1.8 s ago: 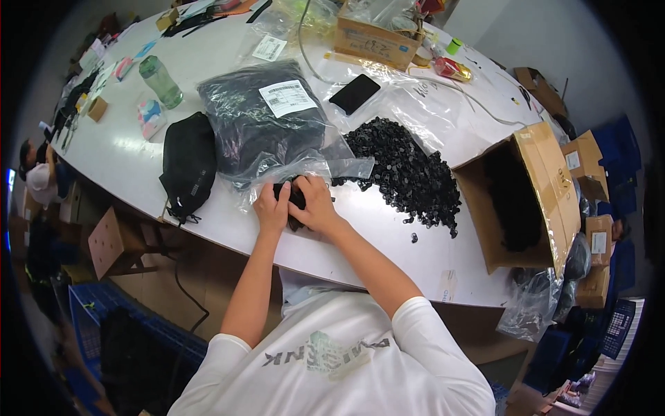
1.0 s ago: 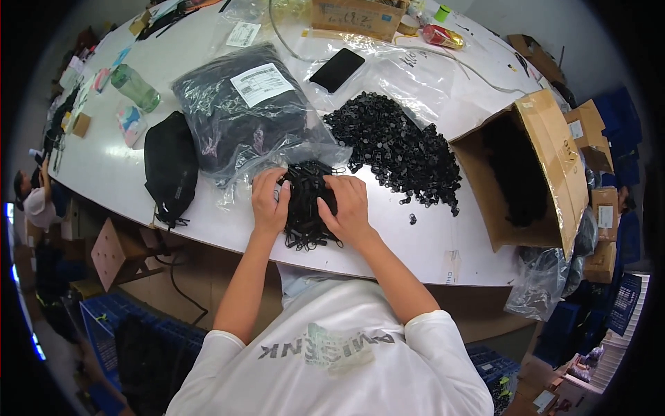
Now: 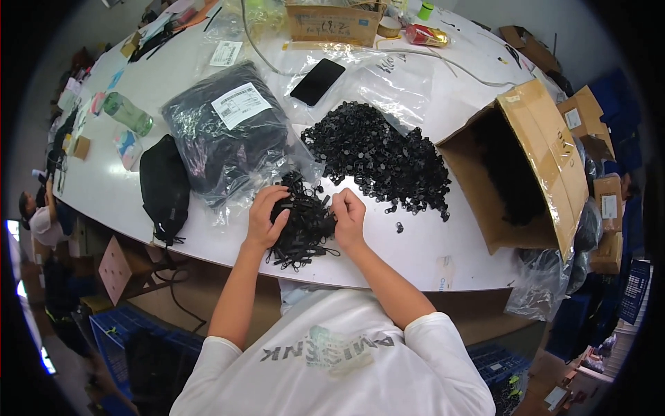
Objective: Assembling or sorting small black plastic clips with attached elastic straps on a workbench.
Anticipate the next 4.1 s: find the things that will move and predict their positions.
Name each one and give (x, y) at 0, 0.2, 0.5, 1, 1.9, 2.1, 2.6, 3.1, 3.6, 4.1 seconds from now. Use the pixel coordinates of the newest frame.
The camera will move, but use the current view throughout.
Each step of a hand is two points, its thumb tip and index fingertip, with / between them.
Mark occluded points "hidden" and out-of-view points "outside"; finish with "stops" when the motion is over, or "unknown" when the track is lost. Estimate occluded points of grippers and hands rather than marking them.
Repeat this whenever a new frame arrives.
bundle of black cord loops: (301, 220) (304, 219) (303, 217) (315, 214) stops
black cord loop with tab: hidden hidden (348, 231) (376, 237) (423, 247) (420, 246) (404, 242) (392, 247) (379, 253) (390, 237)
black cord loop with tab: hidden hidden hidden hidden (397, 258) (400, 258) (390, 257) (382, 258) (373, 260) (363, 261)
small black plastic clip: hidden hidden hidden hidden (388, 209) (384, 214) (383, 230) (382, 238) (372, 247) (381, 227)
left hand: (288, 211)/(285, 195) (291, 234)/(283, 204) (311, 263)/(304, 222) (303, 250)/(291, 215) (385, 213)/(381, 205) (380, 213)/(376, 208) (379, 227)/(373, 226) (379, 239)/(372, 240) (373, 242)/(367, 256) (373, 227)/(370, 235)
right hand: (333, 196)/(337, 209) (346, 190)/(349, 202) (344, 192)/(344, 209) (340, 219)/(342, 228) (426, 235)/(419, 240) (412, 238)/(410, 232) (391, 237)/(395, 238) (380, 247)/(385, 245) (372, 252)/(379, 245) (380, 239)/(380, 233)

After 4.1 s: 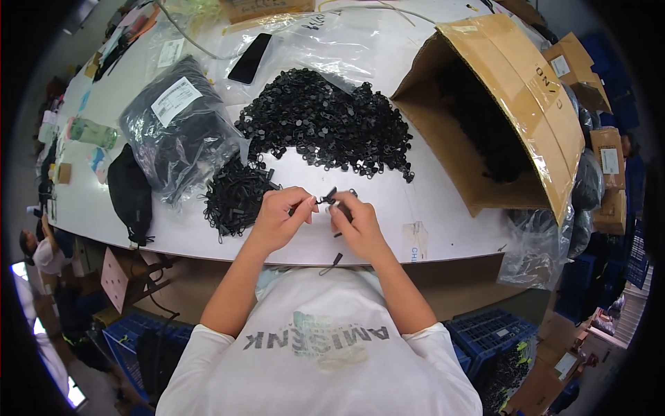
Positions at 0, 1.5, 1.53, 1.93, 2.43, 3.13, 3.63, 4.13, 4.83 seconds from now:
black cord loop with tab: (341, 208) hidden hidden (297, 219) (347, 216) (331, 160) (290, 127) (286, 119) (295, 113)
small black plastic clip: (326, 199) hidden hidden hidden hidden (317, 144) (274, 117) (274, 109) (292, 109)
left hand: (312, 200)/(313, 210) (249, 208)/(247, 206) (251, 210)/(250, 207) (284, 214)/(285, 212) (328, 208)/(322, 209) (309, 129)/(300, 136) (265, 96)/(255, 114) (272, 101)/(278, 97) (279, 114)/(286, 104)
right hand: (330, 212)/(330, 205) (294, 209)/(293, 197) (296, 209)/(295, 195) (295, 233)/(293, 207) (333, 221)/(340, 214) (314, 159)/(319, 150) (275, 129)/(281, 118) (275, 118)/(278, 113) (288, 117)/(297, 118)

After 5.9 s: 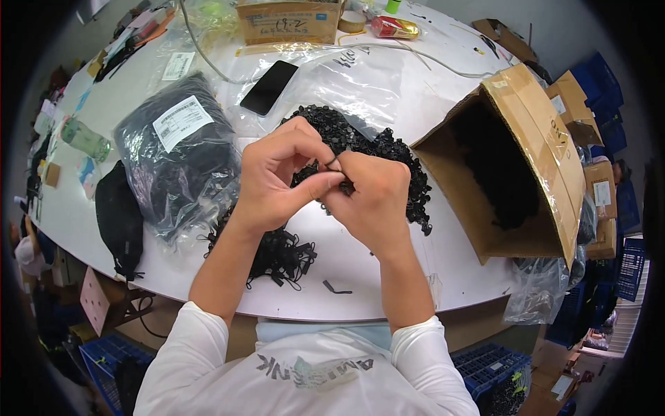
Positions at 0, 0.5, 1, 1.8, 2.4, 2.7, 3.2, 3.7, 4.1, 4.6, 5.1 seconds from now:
black cord loop with tab: (339, 173) (315, 170) hidden hidden hidden hidden hidden hidden hidden hidden hidden
black cord loop with tab: hidden hidden hidden hidden (377, 211) (366, 206) (372, 215) (378, 225) (388, 226) (370, 231) (383, 216)
black cord loop with tab: hidden hidden (368, 236) (407, 282) hidden hidden hidden hidden hidden hidden hidden
small black plastic clip: (373, 250) (373, 250) (373, 250) (370, 227) (368, 205) (365, 201) (369, 206) (374, 211) (377, 216) (364, 221) (374, 200)
left hand: (335, 179)/(331, 166) (306, 154)/(299, 162) (331, 168)/(328, 169) (365, 242)/(368, 239) (362, 201)/(356, 197) (362, 197)/(349, 194) (372, 210)/(359, 208) (374, 204)/(354, 220) (374, 212)/(363, 224) (360, 192)/(350, 193) (370, 189)/(381, 187)
right hand: (317, 178)/(337, 179) (312, 180)/(321, 177) (367, 196)/(366, 213) (415, 254)/(408, 255) (374, 221)/(377, 217) (371, 216)/(374, 215) (365, 223)/(371, 227) (365, 215)/(371, 215) (367, 219)/(378, 216) (361, 222)/(369, 223) (364, 207)/(372, 210)

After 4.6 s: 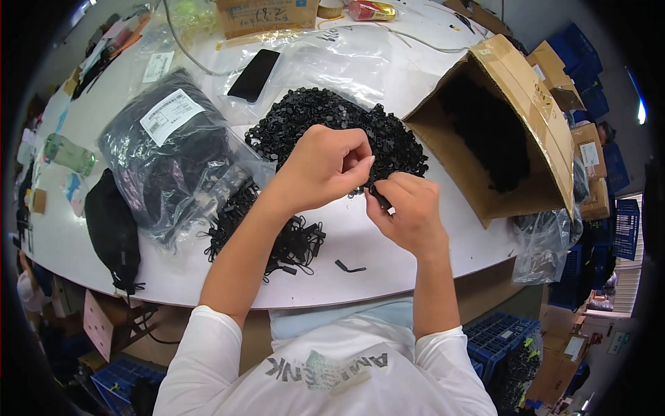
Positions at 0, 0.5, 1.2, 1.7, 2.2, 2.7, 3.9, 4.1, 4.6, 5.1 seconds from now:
black cord loop with tab: (380, 199) (393, 180) (380, 168) (394, 186) (380, 187) (365, 195) hidden hidden hidden hidden
black cord loop with tab: hidden hidden hidden hidden hidden hidden (397, 223) (394, 221) (387, 209) (386, 204)
small black plastic clip: (373, 189) (383, 164) (382, 168) (378, 179) (374, 190) (370, 202) hidden hidden hidden hidden
left hand: (366, 160)/(356, 162) (378, 154)/(388, 151) (371, 169)/(379, 156) (393, 191)/(388, 179) (375, 176)/(382, 171) (358, 168)/(330, 168) (330, 189)/(331, 183) (330, 191)/(337, 188) (360, 194)/(360, 183) (366, 197)/(361, 190)
right hand: (369, 191)/(379, 190) (373, 173)/(382, 175) (376, 174)/(383, 176) (381, 190)/(388, 193) (372, 191)/(383, 197) (366, 210)/(375, 208) (400, 231)/(406, 220) (399, 230)/(399, 226) (387, 216)/(384, 209) (385, 210)/(392, 210)

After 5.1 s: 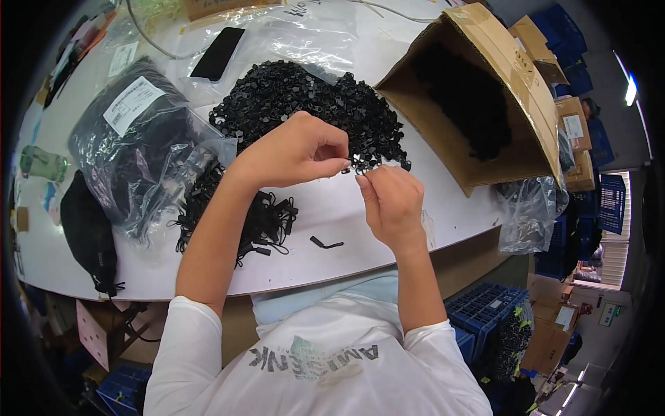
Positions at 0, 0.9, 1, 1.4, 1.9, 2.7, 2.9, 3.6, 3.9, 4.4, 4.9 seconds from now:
black cord loop with tab: (359, 174) (355, 160) (354, 160) (364, 156) (378, 151) (380, 167) (376, 173) (371, 161) (380, 163) (382, 166) (353, 180)
small black plastic clip: (347, 167) (352, 158) (353, 158) (361, 148) (371, 136) (372, 155) (366, 163) (369, 159) (367, 165) (364, 177) (361, 191)
left hand: (337, 167)/(332, 160) (347, 153)/(339, 152) (346, 153)/(340, 150) (356, 157)/(349, 154) (361, 127)/(351, 145) (372, 145)/(378, 144) (368, 151)/(372, 147) (359, 162)/(360, 158) (368, 152)/(369, 147) (369, 161)/(373, 155) (346, 169)/(326, 164)
right hand: (359, 179)/(367, 179) (357, 168)/(361, 160) (358, 168)/(360, 161) (360, 168)/(359, 158) (361, 146)/(368, 143) (362, 166)/(371, 165) (358, 174)/(366, 170) (366, 163)/(373, 168) (367, 162)/(378, 172) (366, 180)/(372, 190) (362, 201)/(382, 211)

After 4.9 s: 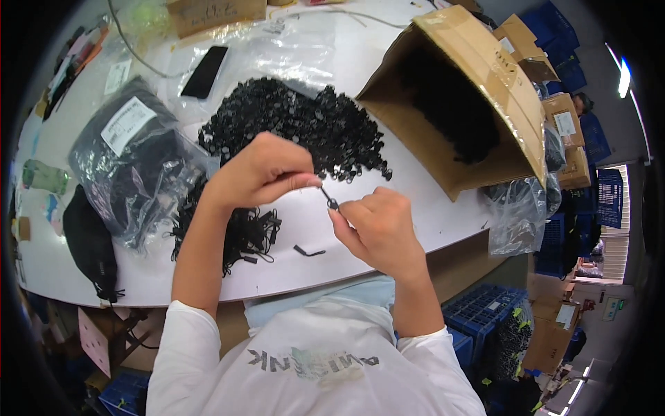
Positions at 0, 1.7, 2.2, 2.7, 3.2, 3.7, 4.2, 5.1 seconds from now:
black cord loop with tab: (306, 253) hidden (397, 257) (355, 244) (319, 206) (313, 206) (317, 216) (324, 235)
small black plastic clip: hidden hidden hidden hidden (303, 194) (306, 205) (311, 215) (319, 232)
left hand: (317, 185)/(298, 181) (223, 37)/(208, 20) (294, 189)/(275, 179) (286, 181)/(277, 178) (294, 198)/(288, 199) (300, 207)/(292, 208) (308, 217)/(300, 218) (313, 231)/(306, 233)
right hand: (336, 213)/(355, 222) (349, 251)/(349, 239) (378, 260)/(373, 266) (359, 241)/(352, 241) (319, 211)/(326, 210) (314, 211)/(314, 203) (312, 229)/(317, 230) (326, 236)/(328, 233)

